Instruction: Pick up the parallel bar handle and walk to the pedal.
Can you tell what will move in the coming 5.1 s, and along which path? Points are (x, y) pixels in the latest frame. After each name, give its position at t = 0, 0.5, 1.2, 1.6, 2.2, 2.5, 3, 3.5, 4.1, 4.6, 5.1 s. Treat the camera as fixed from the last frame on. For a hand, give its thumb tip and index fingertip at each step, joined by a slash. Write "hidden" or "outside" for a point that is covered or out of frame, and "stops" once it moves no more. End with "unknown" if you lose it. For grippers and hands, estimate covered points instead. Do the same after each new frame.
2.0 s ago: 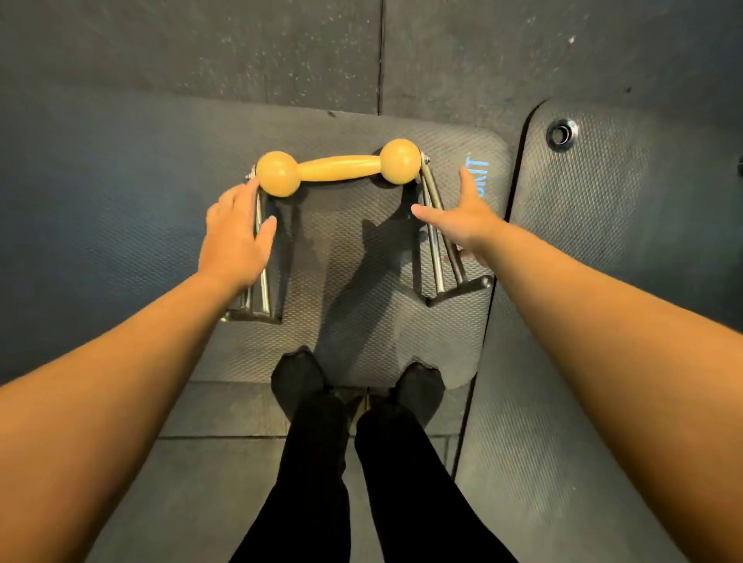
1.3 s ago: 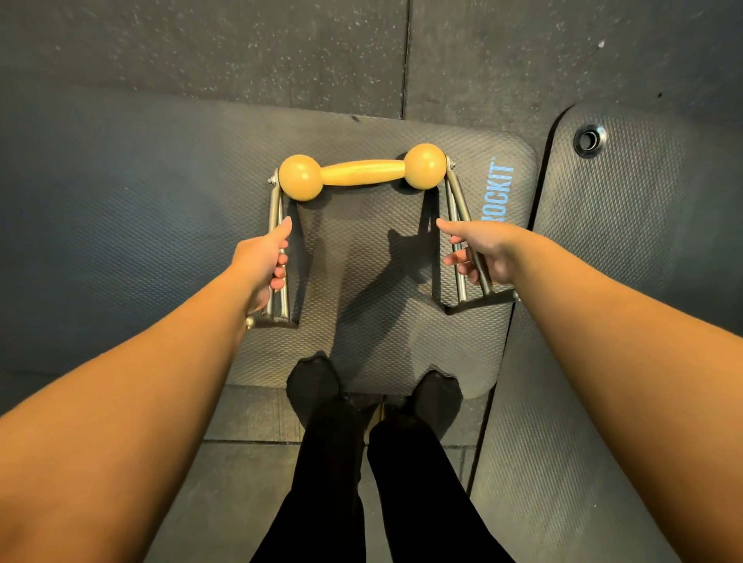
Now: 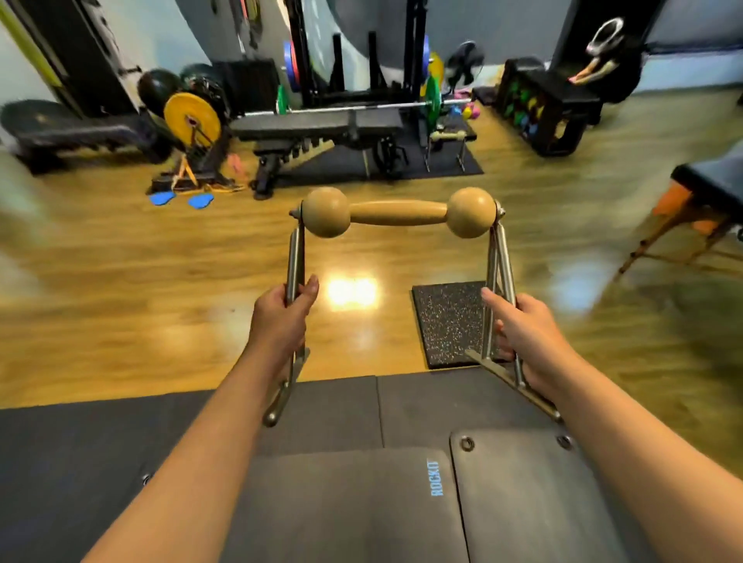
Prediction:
wooden parallel bar handle with metal legs: (398, 212) outside hidden hidden outside outside outside outside outside outside outside
left hand: (316, 276)/(306, 298) outside unknown
right hand: (482, 290)/(493, 308) outside unknown

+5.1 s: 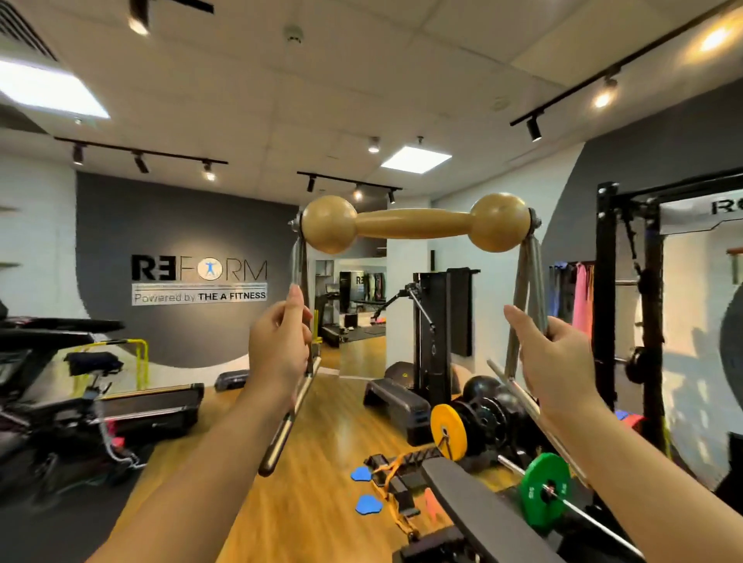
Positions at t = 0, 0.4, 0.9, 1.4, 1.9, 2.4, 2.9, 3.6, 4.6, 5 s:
wooden parallel bar handle with metal legs: (413, 223) (373, 245) (357, 259) (321, 272) (304, 272) (292, 273) (280, 274) (278, 277) (270, 281) (268, 282)
left hand: (292, 286)/(310, 320) (302, 281)/(310, 303) (313, 285)/(319, 300) (288, 290)/(291, 300) (279, 285)/(282, 293) (272, 286)/(274, 292) (262, 284)/(264, 290) (264, 286)/(266, 291) (257, 288)/(259, 292) (256, 289)/(257, 293)
right hand: (507, 304)/(513, 342) (424, 294)/(428, 314) (390, 288)/(393, 300) (346, 294)/(347, 302) (324, 289)/(325, 298) (309, 287)/(310, 294) (295, 287)/(297, 293) (291, 287)/(291, 292) (280, 289)/(281, 293) (278, 290)/(278, 293)

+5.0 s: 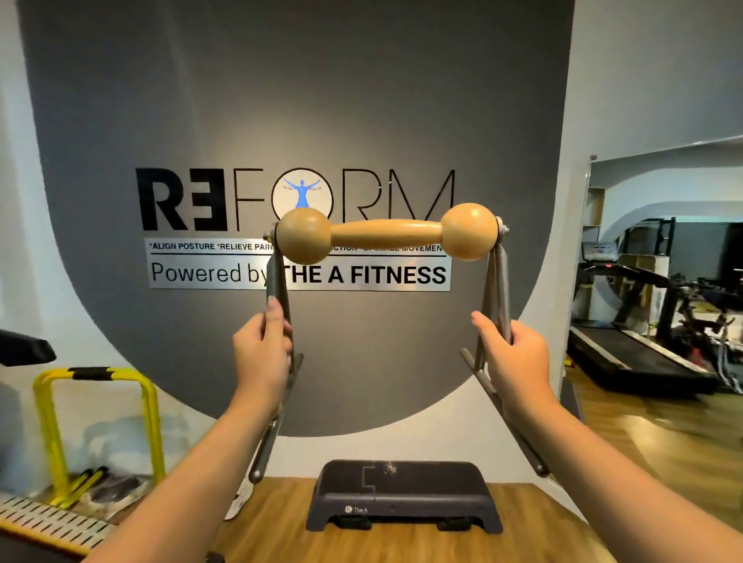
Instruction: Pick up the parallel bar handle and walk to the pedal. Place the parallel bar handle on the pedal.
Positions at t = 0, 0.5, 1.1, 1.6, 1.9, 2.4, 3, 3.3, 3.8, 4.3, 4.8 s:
wooden parallel bar handle with metal legs: (387, 234) (382, 257) (387, 274) (380, 293) (372, 310) (377, 357) (374, 404) (369, 420) (366, 433) stops
left hand: (274, 299)/(293, 331) (321, 291)/(330, 308) (351, 300)/(353, 312) (351, 312)/(351, 322) (348, 329)/(346, 339) (352, 370)/(350, 381) (349, 420)/(350, 425) (345, 439)/(348, 440) (343, 450)/(344, 452) (343, 453)/(339, 460) (347, 451)/(347, 453)
right hand: (476, 312)/(477, 342) (431, 300)/(434, 318) (423, 304)/(427, 317) (409, 321)/(410, 326) (399, 335)/(402, 339) (400, 378)/(402, 380) (395, 422)/(398, 428) (390, 433)/(392, 442) (388, 447)/(391, 455) (390, 457)/(392, 456) (387, 455)/(391, 457)

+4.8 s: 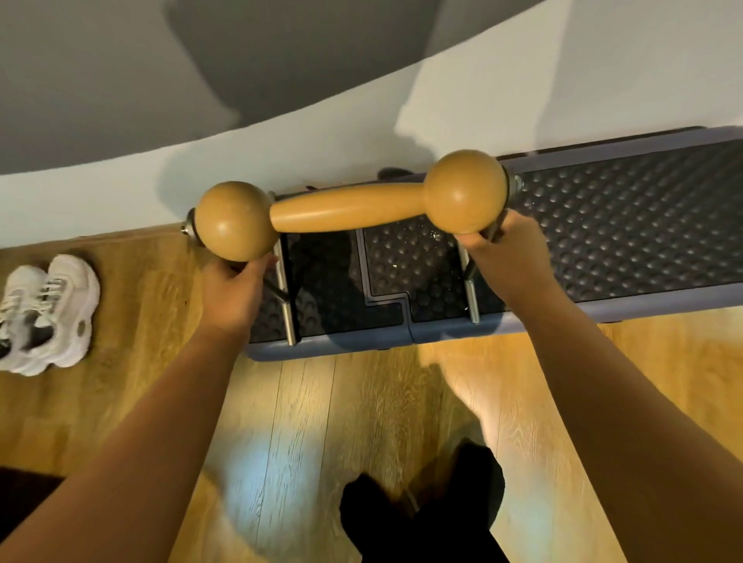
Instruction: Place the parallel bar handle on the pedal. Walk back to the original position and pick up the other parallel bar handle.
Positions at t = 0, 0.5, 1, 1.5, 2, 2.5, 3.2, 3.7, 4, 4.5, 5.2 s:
wooden parallel bar handle with metal legs: (348, 207) (327, 196) (327, 196) (327, 196) (327, 196) hidden hidden hidden hidden hidden hidden
left hand: (269, 243)/(272, 253) (226, 273)/(160, 189) unknown
right hand: (458, 233)/(480, 246) (476, 233)/(496, 115) unknown

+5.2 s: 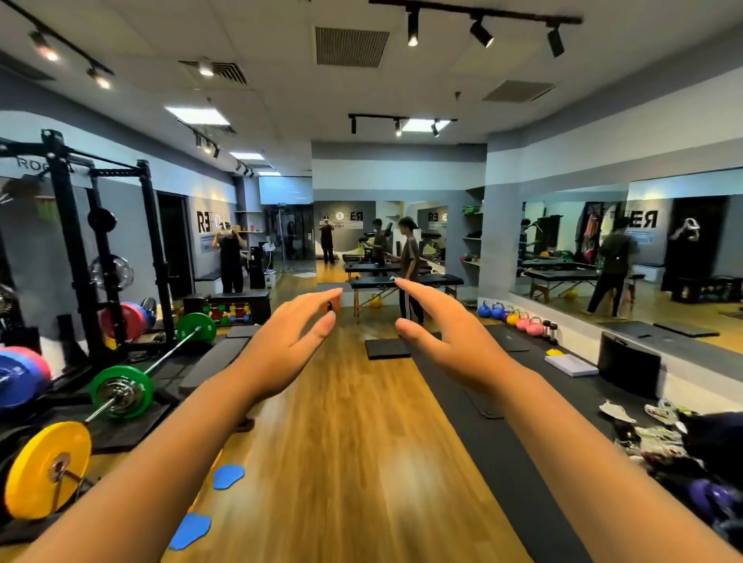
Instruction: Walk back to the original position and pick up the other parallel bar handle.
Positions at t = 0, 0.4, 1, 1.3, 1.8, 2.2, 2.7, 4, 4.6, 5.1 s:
left hand: (332, 311)/(340, 285) (353, 269)/(355, 255) (338, 255)/(341, 247) (336, 253)/(338, 246) (338, 245)/(339, 239) (342, 250)/(342, 247) (342, 243)/(343, 239) (331, 240)/(330, 238) (321, 240)/(319, 238) (301, 244)/(299, 243)
right hand: (399, 317)/(398, 274) (386, 271)/(384, 247) (361, 255)/(360, 241) (353, 254)/(354, 242) (352, 251)/(352, 243) (351, 253)/(350, 245) (350, 245)/(350, 238) (337, 242)/(336, 238) (325, 240)/(322, 236) (306, 245)/(303, 243)

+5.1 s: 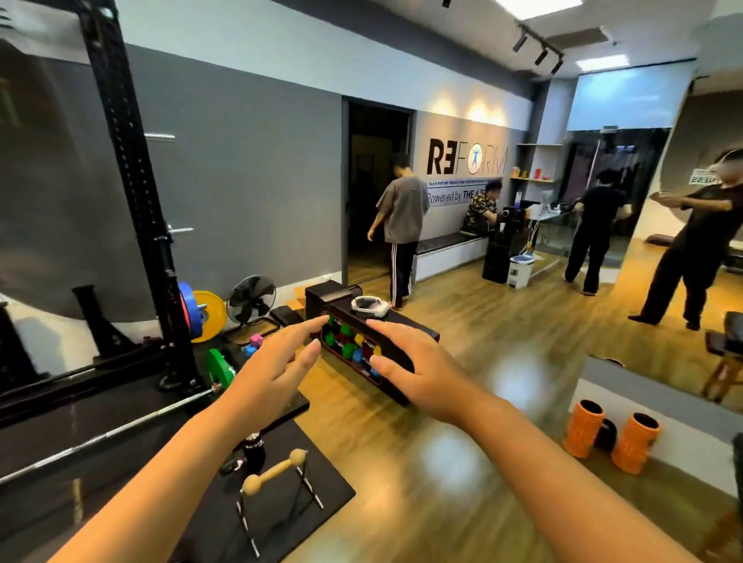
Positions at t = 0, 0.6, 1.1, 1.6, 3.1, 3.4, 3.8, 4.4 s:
left hand: (319, 342)/(326, 314) (308, 298)/(305, 284) (295, 342)/(283, 325) (273, 378)/(266, 364) (263, 510)/(231, 508) (261, 509)/(248, 516) (258, 517)/(254, 522) (252, 523)/(256, 521)
right hand: (373, 356)/(370, 317) (350, 305)/(345, 283) (325, 330)/(314, 312) (303, 361)/(294, 348) (298, 477)/(314, 456) (298, 483)/(306, 479) (302, 481)/(305, 480) (307, 480)/(309, 483)

